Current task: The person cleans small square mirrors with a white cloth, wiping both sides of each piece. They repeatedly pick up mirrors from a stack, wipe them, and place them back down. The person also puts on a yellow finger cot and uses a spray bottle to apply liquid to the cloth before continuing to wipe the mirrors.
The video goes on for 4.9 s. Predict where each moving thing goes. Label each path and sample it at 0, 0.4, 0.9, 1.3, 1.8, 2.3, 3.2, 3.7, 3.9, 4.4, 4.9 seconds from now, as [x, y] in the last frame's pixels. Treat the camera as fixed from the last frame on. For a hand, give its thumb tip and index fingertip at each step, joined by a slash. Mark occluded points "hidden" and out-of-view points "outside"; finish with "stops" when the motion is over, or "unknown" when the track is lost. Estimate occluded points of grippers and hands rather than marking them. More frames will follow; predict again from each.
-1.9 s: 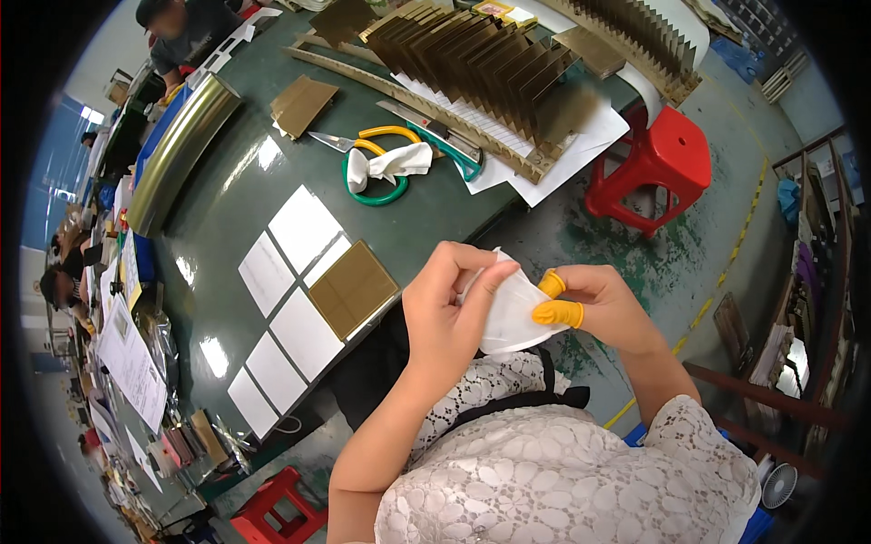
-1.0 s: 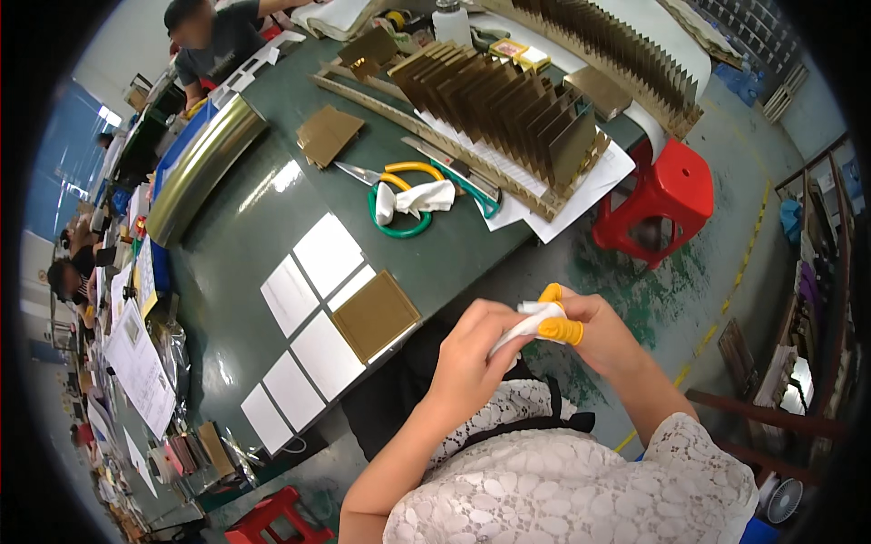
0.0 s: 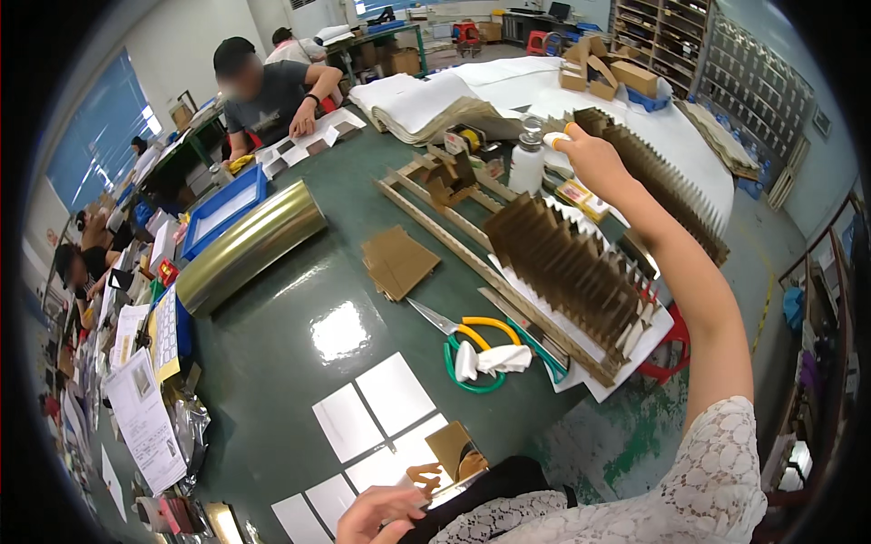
square gold mirror: [448, 460] [448, 460] [448, 460] [448, 460] [448, 460] [445, 455] [464, 444] [495, 432] stops
white cloth with a trailing strip: [555, 140] [529, 138] [589, 164] [603, 200] [613, 177] [614, 231] [589, 402] [545, 440] [515, 460] [543, 436] [530, 426]
left hand: [411, 522]/[410, 493] [358, 511]/[355, 487] [355, 510]/[349, 481] [372, 513]/[354, 480] [441, 500]/[410, 444] [440, 498]/[413, 432] [455, 489]/[436, 421] [487, 472]/[465, 409] stops
right hand: [571, 153]/[557, 146] [551, 147]/[537, 145] [600, 176]/[591, 172] [611, 221]/[609, 206] [625, 187]/[615, 174] unknown

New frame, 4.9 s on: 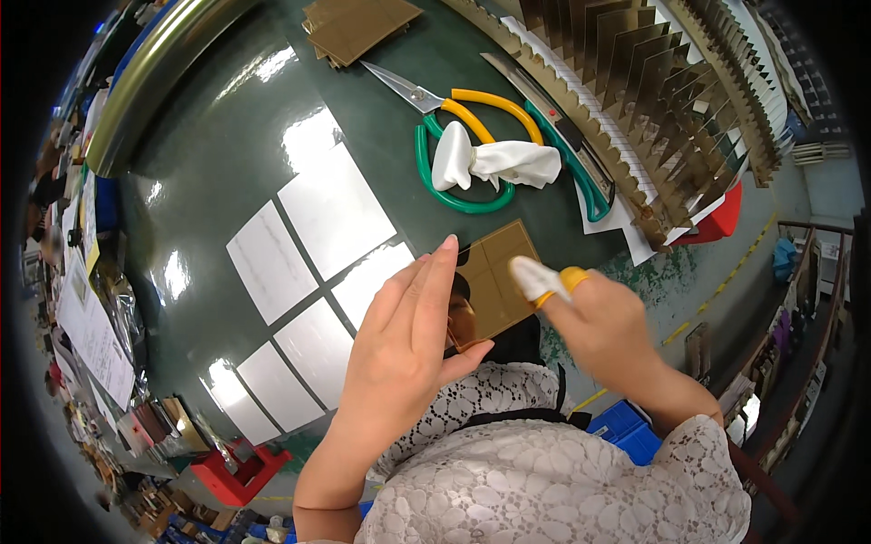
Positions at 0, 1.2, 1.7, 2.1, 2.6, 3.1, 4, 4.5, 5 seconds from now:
square gold mirror: [490, 286] [489, 289] [487, 288] [483, 286] [489, 288] [494, 290] [487, 340] [527, 385] [494, 249]
white cloth with a trailing strip: [538, 279] [530, 243] [499, 279] [531, 284] [553, 310] [538, 230] [598, 246] [523, 288] [567, 224]
left hand: [471, 346]/[454, 240] [479, 352]/[461, 243] [477, 352]/[458, 243] [476, 351]/[454, 245] [472, 347]/[458, 244] [473, 342]/[463, 243] [461, 385]/[457, 288] [493, 436]/[517, 343] [453, 373]/[388, 292]
right hand: [555, 318]/[534, 289] [542, 286]/[533, 259] [530, 316]/[513, 294] [552, 322]/[530, 299] [570, 340]/[555, 319] [556, 269]/[550, 249] [605, 272]/[583, 246] [534, 331]/[510, 283] [543, 257]/[548, 197]

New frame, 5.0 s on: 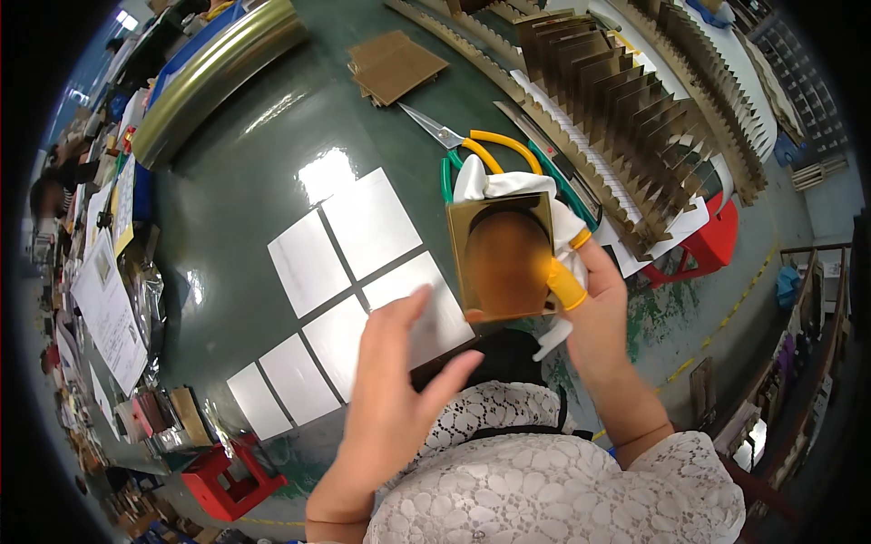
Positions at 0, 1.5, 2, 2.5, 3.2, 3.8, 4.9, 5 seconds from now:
square gold mirror: [504, 257] [509, 284] stops
white cloth with a trailing strip: [563, 238] [574, 299] [548, 314] [561, 294] [566, 314] [543, 246] stops
left hand: [465, 361]/[416, 283] [488, 345]/[484, 243] [488, 343]/[486, 242] [491, 344]/[487, 247] stops
right hand: [544, 262]/[548, 218] [575, 326]/[574, 310] [561, 343]/[558, 328] [563, 332]/[559, 313] [573, 335]/[562, 318] [561, 284]/[556, 263] [549, 290]/[546, 270] [554, 288]/[551, 269]

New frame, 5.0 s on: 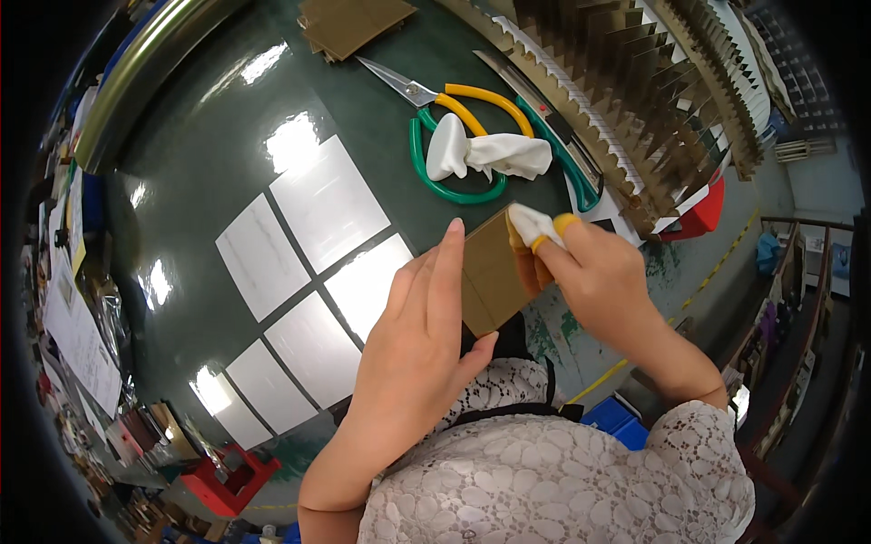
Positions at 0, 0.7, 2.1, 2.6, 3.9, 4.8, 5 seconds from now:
square gold mirror: [498, 269] [500, 268] [500, 269] [492, 264] [396, 245] [404, 260] [406, 256]
white cloth with a trailing strip: [533, 226] [519, 302] [535, 275] [582, 287] [538, 271] [521, 245] [553, 222]
left hand: [482, 340]/[463, 228] [477, 338]/[456, 229] [483, 339]/[469, 227] [469, 338]/[446, 216] [396, 324]/[303, 210] [410, 331]/[311, 227] [408, 332]/[309, 232]
right hand: [544, 267]/[541, 245] [538, 334]/[531, 315] [553, 309]/[526, 279] [589, 313]/[571, 282] [539, 295]/[521, 251] [530, 278]/[505, 243] [555, 252]/[538, 210]

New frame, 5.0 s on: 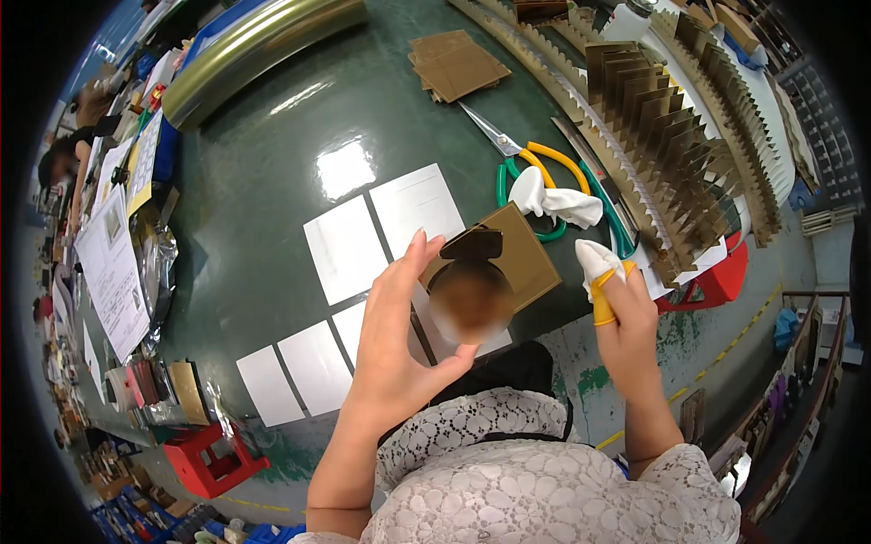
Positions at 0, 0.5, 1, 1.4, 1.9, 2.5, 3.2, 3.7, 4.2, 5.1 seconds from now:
square gold mirror: [490, 268] [476, 269] [439, 267] [429, 270] [389, 306] [381, 302] [417, 272] [398, 281] [362, 286] [526, 316]
white cloth with a trailing strip: [597, 265] [600, 275] [606, 214] stops
white cloth wad with a rounded pad: [554, 200] [554, 200] [554, 200] [554, 200] [554, 200] [554, 200] [554, 200] [536, 197] [592, 215] [565, 263]
left hand: [471, 336]/[424, 229] [456, 333]/[408, 235] [426, 332]/[367, 238] [423, 333]/[351, 239] [386, 368]/[312, 288] [396, 384]/[297, 297] [416, 346]/[333, 251] [392, 352]/[320, 266] [366, 353]/[280, 269] [492, 370]/[489, 267]
right hand: [596, 290]/[588, 253] [606, 289]/[594, 257] [620, 244]/[628, 214] [630, 235]/[646, 210] [638, 312]/[607, 305] [745, 346]/[741, 311] [749, 329]/[721, 271] [562, 219]/[574, 203] [603, 252]/[629, 205] [576, 280]/[574, 246]

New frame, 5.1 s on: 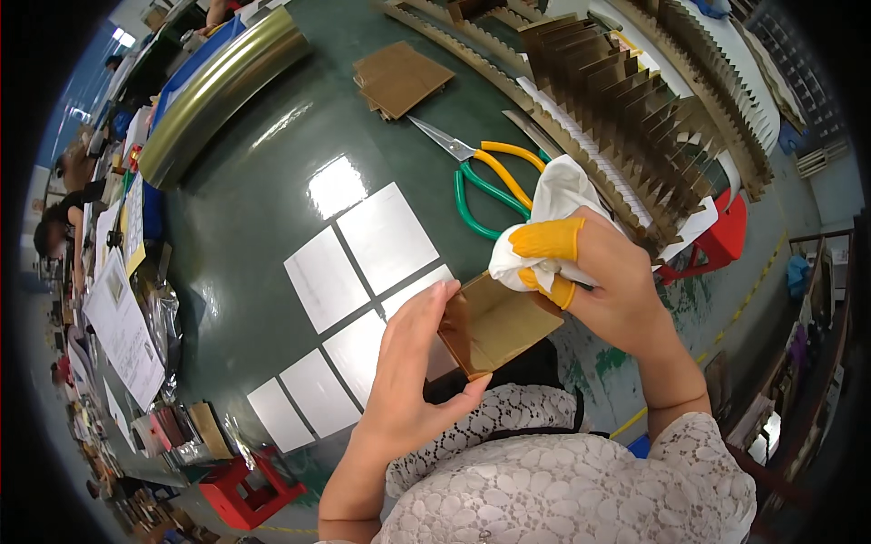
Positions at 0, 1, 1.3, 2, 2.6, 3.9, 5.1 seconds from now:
square gold mirror: [498, 320] [431, 301] [416, 301] [422, 305] [419, 302] [373, 313] [319, 370]
white cloth wad with a rounded pad: [524, 262] [532, 377] [525, 366] [527, 336] [549, 283] [484, 121] [490, 148]
left hand: [478, 375]/[447, 279] [421, 363]/[359, 277] [413, 363]/[347, 279] [416, 366]/[356, 283] [418, 367]/[353, 282] [385, 371]/[311, 301] [343, 421]/[265, 385]
right hand: [545, 275]/[533, 242] [553, 387]/[543, 357] [549, 375]/[535, 345] [551, 350]/[542, 306] [555, 292]/[568, 256] [514, 145]/[503, 118] [540, 280]/[529, 258]

